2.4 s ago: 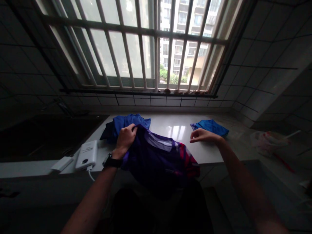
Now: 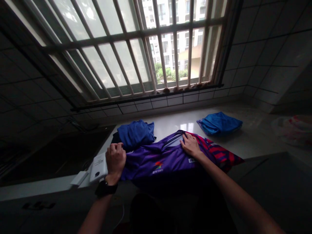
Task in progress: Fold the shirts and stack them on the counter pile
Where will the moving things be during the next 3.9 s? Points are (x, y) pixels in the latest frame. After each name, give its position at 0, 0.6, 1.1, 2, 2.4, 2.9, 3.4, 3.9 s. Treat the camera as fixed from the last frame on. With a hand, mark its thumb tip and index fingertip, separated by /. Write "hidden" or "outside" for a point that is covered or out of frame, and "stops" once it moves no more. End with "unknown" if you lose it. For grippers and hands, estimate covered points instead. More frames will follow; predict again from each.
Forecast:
left hand: (125, 150)/(127, 147) (154, 144)/(157, 139) (164, 149)/(164, 142) stops
right hand: (181, 140)/(183, 135) (184, 140)/(183, 137) (185, 137)/(183, 135) (237, 134)/(239, 134) (227, 143)/(232, 141) (214, 131)/(211, 128) (187, 156)/(184, 147) (188, 148)/(189, 139)

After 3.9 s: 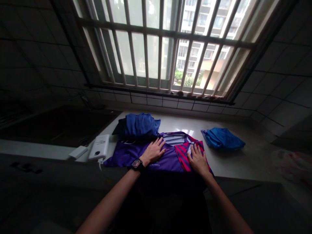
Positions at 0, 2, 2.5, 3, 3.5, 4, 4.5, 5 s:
purple T-shirt with red-patterned sleeve: (165, 162) (166, 163) (173, 162) (174, 165) (179, 154) (178, 160) (180, 161) (177, 160)
left hand: (165, 149)/(165, 142) (137, 147)/(132, 152) (169, 165)/(173, 156) (154, 142)/(152, 141) (164, 110)/(165, 112) (152, 164)/(152, 165) (149, 155)/(151, 154) (153, 165)/(157, 157)
right hand: (188, 154)/(190, 146) (188, 154)/(190, 146) (187, 153)/(190, 146) (192, 145)/(190, 139) (197, 118)/(193, 118) (205, 172)/(204, 171) (211, 164)/(209, 163) (206, 167)/(204, 157)

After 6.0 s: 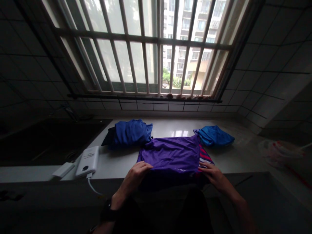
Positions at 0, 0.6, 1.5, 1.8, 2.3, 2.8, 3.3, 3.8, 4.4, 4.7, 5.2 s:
purple T-shirt with red-patterned sleeve: (173, 160) (174, 160) (173, 158) (172, 158) (171, 155) (169, 154) (174, 153) (173, 152) (175, 154) (173, 153) (171, 159)
left hand: (148, 171)/(154, 172) (153, 169)/(154, 159) (141, 181)/(155, 166) (148, 185)/(158, 171) (172, 187)/(166, 170) (156, 171)/(153, 159) (161, 175)/(159, 160) (147, 177)/(158, 171) (157, 141)/(156, 135) (160, 160)/(159, 153) (147, 176)/(159, 167)
right hand: (206, 173)/(197, 168) (198, 170)/(196, 161) (199, 163)/(197, 155) (195, 156)/(191, 149) (183, 157)/(188, 150) (183, 157)/(186, 150) (186, 145)/(182, 138) (190, 181)/(179, 171) (198, 146)/(196, 136) (181, 162)/(178, 154) (182, 183)/(172, 169)

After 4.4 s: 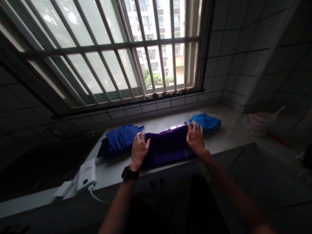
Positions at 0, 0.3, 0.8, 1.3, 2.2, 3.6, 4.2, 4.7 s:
purple T-shirt with red-patterned sleeve: (167, 147) (167, 147) (166, 153) (167, 144) hidden (120, 135) stops
blue Yantai Marathon T-shirt: (206, 122) (206, 122) (206, 122) (206, 122) (206, 122) (206, 122) (197, 118) (159, 148)
left hand: (149, 140)/(147, 135) (157, 157)/(155, 151) (148, 174)/(157, 163) (155, 138)/(153, 131) unknown
right hand: (188, 135)/(184, 127) (177, 154)/(173, 147) (181, 172)/(169, 162) (181, 140)/(180, 139) (179, 141)/(178, 137) (180, 138)/(179, 137) (195, 103)/(194, 105) (157, 128)/(164, 129)

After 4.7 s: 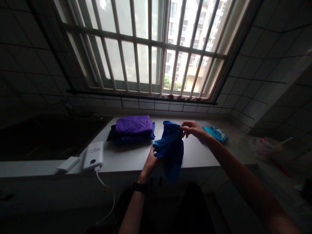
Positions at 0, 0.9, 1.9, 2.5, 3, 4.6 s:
blue Yantai Marathon T-shirt: (171, 146) (177, 147) (181, 151) (178, 158) (178, 165) (194, 167)
left hand: (164, 152)/(158, 142) (158, 147)/(160, 149) (158, 150)/(147, 141) (160, 153)/(156, 145) (172, 167)/(176, 158) (178, 169)/(179, 165)
right hand: (179, 127)/(182, 129) (188, 139)/(185, 137) (202, 149)/(200, 150) (193, 160)/(192, 155) (196, 164)/(192, 164) (201, 155)/(192, 151)

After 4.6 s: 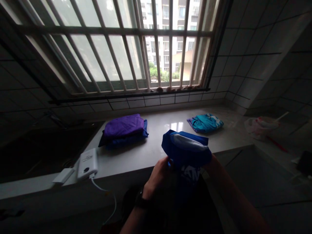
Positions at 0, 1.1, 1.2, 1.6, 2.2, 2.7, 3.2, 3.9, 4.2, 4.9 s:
blue Yantai Marathon T-shirt: (187, 159) (168, 157) (168, 157) (169, 155) (168, 155) (171, 157) (170, 156) (169, 157) (169, 156) (173, 157)
left hand: (172, 164)/(173, 159) (153, 136)/(157, 127) unknown
right hand: (191, 147)/(184, 144) (181, 137)/(178, 129) (176, 145)/(175, 138) (184, 139)/(182, 134) (178, 144)/(176, 137) (210, 134)/(212, 131) (191, 126)/(185, 130) (182, 142)/(181, 135) (182, 142)/(181, 135) (183, 136)/(178, 128)

